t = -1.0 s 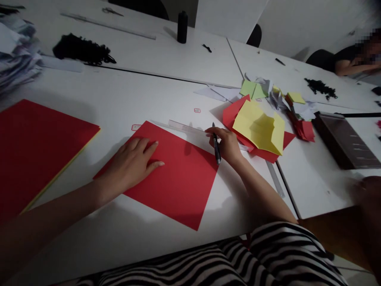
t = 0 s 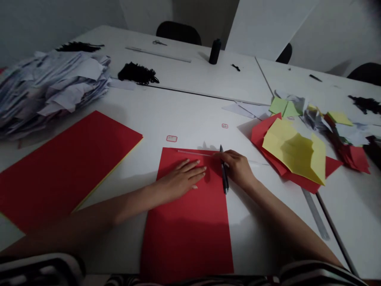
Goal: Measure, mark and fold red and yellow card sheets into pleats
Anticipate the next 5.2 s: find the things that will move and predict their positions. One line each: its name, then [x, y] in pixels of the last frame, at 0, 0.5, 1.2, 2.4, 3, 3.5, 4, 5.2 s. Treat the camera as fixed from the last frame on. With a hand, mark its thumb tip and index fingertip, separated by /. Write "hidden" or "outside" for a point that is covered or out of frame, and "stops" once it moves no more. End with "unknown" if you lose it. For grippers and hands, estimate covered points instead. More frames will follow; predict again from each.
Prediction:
red card sheet: [189, 205] [188, 193] [186, 183] stops
clear plastic ruler: [223, 159] [205, 155] [202, 152] stops
black pen: [224, 170] [208, 171] [209, 168] [210, 168] [211, 165] [227, 153] [247, 138] [202, 133]
left hand: [196, 185]/[206, 174] [189, 178]/[194, 171] [191, 178]/[185, 154] [190, 177]/[184, 155] stops
right hand: [225, 162]/[214, 157] [206, 162]/[196, 159] [208, 161]/[197, 153] [208, 161]/[199, 156] [210, 157]/[201, 153] [223, 143]/[220, 139] [229, 132]/[225, 131] [186, 140]/[191, 142]

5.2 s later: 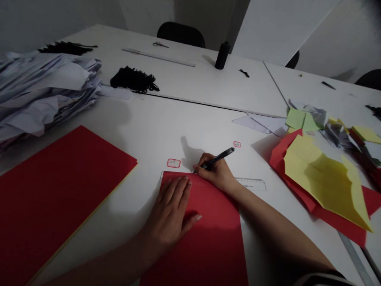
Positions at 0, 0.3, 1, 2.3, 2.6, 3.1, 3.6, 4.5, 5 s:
clear plastic ruler: [213, 181] [213, 181] [213, 182] [266, 187] [264, 184] stops
black pen: [215, 160] [215, 160] [231, 152] [261, 203] [263, 199] stops
left hand: [200, 215]/[193, 184] [199, 214]/[192, 184] [200, 214]/[192, 185] [221, 209]/[221, 187] stops
right hand: [195, 168]/[201, 171] [195, 169]/[201, 171] [205, 156]/[206, 156] [249, 191]/[241, 186] [250, 188]/[244, 182] stops

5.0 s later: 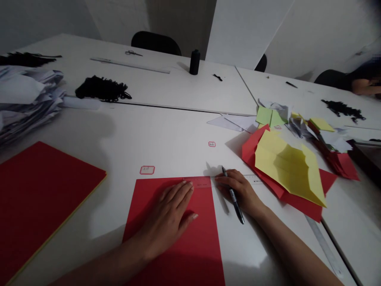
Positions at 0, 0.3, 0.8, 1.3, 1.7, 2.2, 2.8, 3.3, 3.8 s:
clear plastic ruler: [233, 181] [232, 181] [232, 182] [230, 182] [226, 183] stops
black pen: [233, 195] [234, 196] [233, 195] [236, 181] [203, 162] [203, 163] [203, 164] [227, 154] [251, 199]
left hand: [194, 214]/[196, 188] [194, 214]/[196, 189] [194, 213]/[196, 188] [195, 214]/[196, 189] [195, 215]/[196, 190] [195, 215]/[197, 190] [195, 214]/[196, 190] [195, 215]/[195, 191] [187, 202]/[188, 184]
right hand: [223, 187]/[216, 181] [223, 187]/[216, 181] [223, 187]/[216, 181] [210, 179]/[204, 176] [184, 172]/[192, 173] [185, 173]/[193, 174] [185, 172]/[193, 174] [202, 154]/[201, 152] [241, 190]/[233, 183]

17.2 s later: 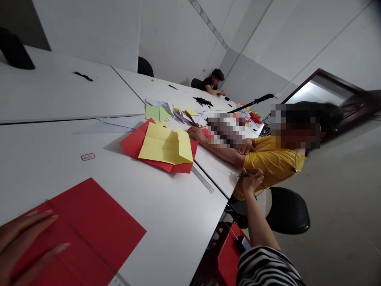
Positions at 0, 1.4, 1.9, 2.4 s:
black pen: [249, 174] [276, 164] [263, 163] [127, 228]
right hand: [245, 167]/[255, 168] [278, 161]/[283, 163] [266, 156]/[268, 154] [114, 223]/[106, 225]

